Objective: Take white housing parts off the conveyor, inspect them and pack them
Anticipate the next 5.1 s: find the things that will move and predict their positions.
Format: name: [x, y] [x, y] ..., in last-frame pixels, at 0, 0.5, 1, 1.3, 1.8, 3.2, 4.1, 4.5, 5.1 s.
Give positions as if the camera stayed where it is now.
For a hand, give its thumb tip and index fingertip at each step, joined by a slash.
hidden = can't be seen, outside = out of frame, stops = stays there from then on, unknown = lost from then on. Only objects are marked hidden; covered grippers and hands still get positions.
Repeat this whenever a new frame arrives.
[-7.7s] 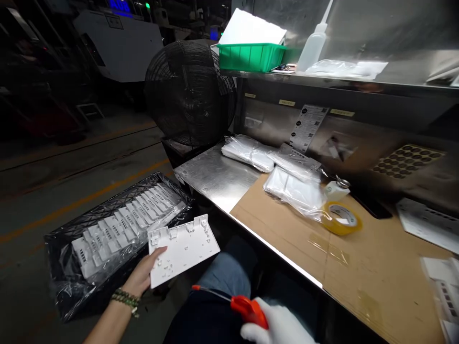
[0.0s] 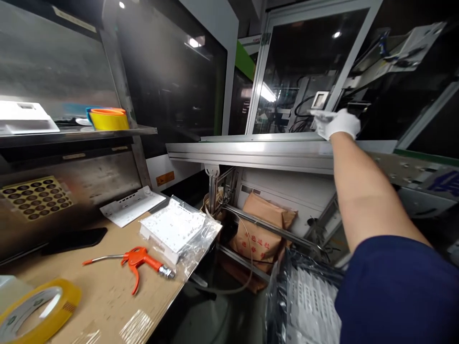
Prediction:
white plastic housing: [324, 115] [118, 196] hidden hidden outside outside outside outside hidden
small white cleaning pad: hidden hidden hidden hidden hidden hidden outside outside [10, 329]
right hand: [332, 115]/[325, 127] [189, 192]/[184, 179] outside outside outside outside outside outside [42, 318]/[42, 317]

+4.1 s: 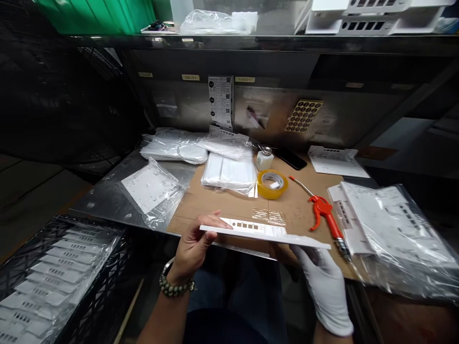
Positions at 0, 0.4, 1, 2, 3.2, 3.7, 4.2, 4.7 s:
white plastic housing: [264, 235] [239, 231] [203, 207] [205, 191] [209, 201] [205, 209] [211, 229] [228, 226]
small white cleaning pad: [273, 183] [273, 183] [267, 179] [246, 161] [263, 209] [263, 212] [271, 185] [276, 184]
left hand: [209, 229]/[222, 231] [204, 210]/[219, 206] [169, 209]/[183, 185] [165, 186]/[188, 175] [161, 196]/[185, 181] [158, 202]/[180, 186] [164, 212]/[187, 201] [192, 210]/[209, 198]
right hand: [293, 250]/[295, 240] [284, 231]/[282, 226] [270, 185]/[271, 185] [249, 161]/[251, 161] [265, 214]/[261, 212] [267, 217]/[262, 213] [278, 189]/[275, 185] [277, 187]/[276, 184]

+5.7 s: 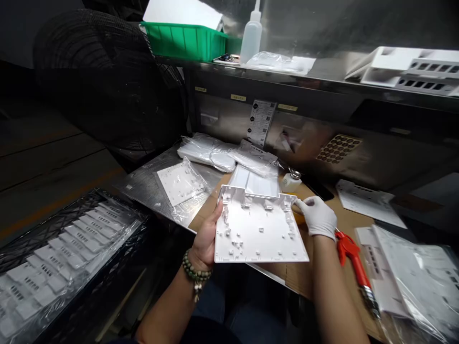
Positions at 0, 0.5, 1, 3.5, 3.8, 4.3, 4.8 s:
white plastic housing: [258, 227] [239, 218] [215, 221] [250, 262] [309, 281] [349, 284] [337, 266]
orange air blow gun: [349, 248] [357, 250] [364, 252] [369, 239] stops
left hand: [224, 201]/[245, 199] [206, 200]/[228, 193] [174, 210]/[198, 208] [232, 229]/[229, 230] [259, 208]/[260, 211] [261, 195]/[252, 185] [270, 197]/[261, 187]
right hand: [298, 200]/[303, 204] [321, 214]/[321, 207] [352, 256]/[346, 247] [306, 273]/[286, 256] [361, 305]/[325, 281] [409, 328]/[373, 294] [388, 309]/[363, 285]

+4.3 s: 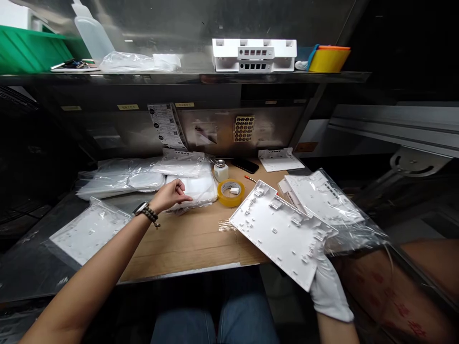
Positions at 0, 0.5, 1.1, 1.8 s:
white plastic housing: [281, 232] [267, 225] [224, 215] [223, 210]
clear plastic bag: [192, 189] [190, 191] [181, 194] [183, 194]
left hand: [194, 199]/[183, 193] [201, 197]/[193, 191] [199, 199]/[196, 196] [194, 185]/[209, 174]
right hand: [313, 240]/[296, 228] [297, 237]/[286, 227] [237, 232]/[234, 221] [234, 234]/[237, 214]

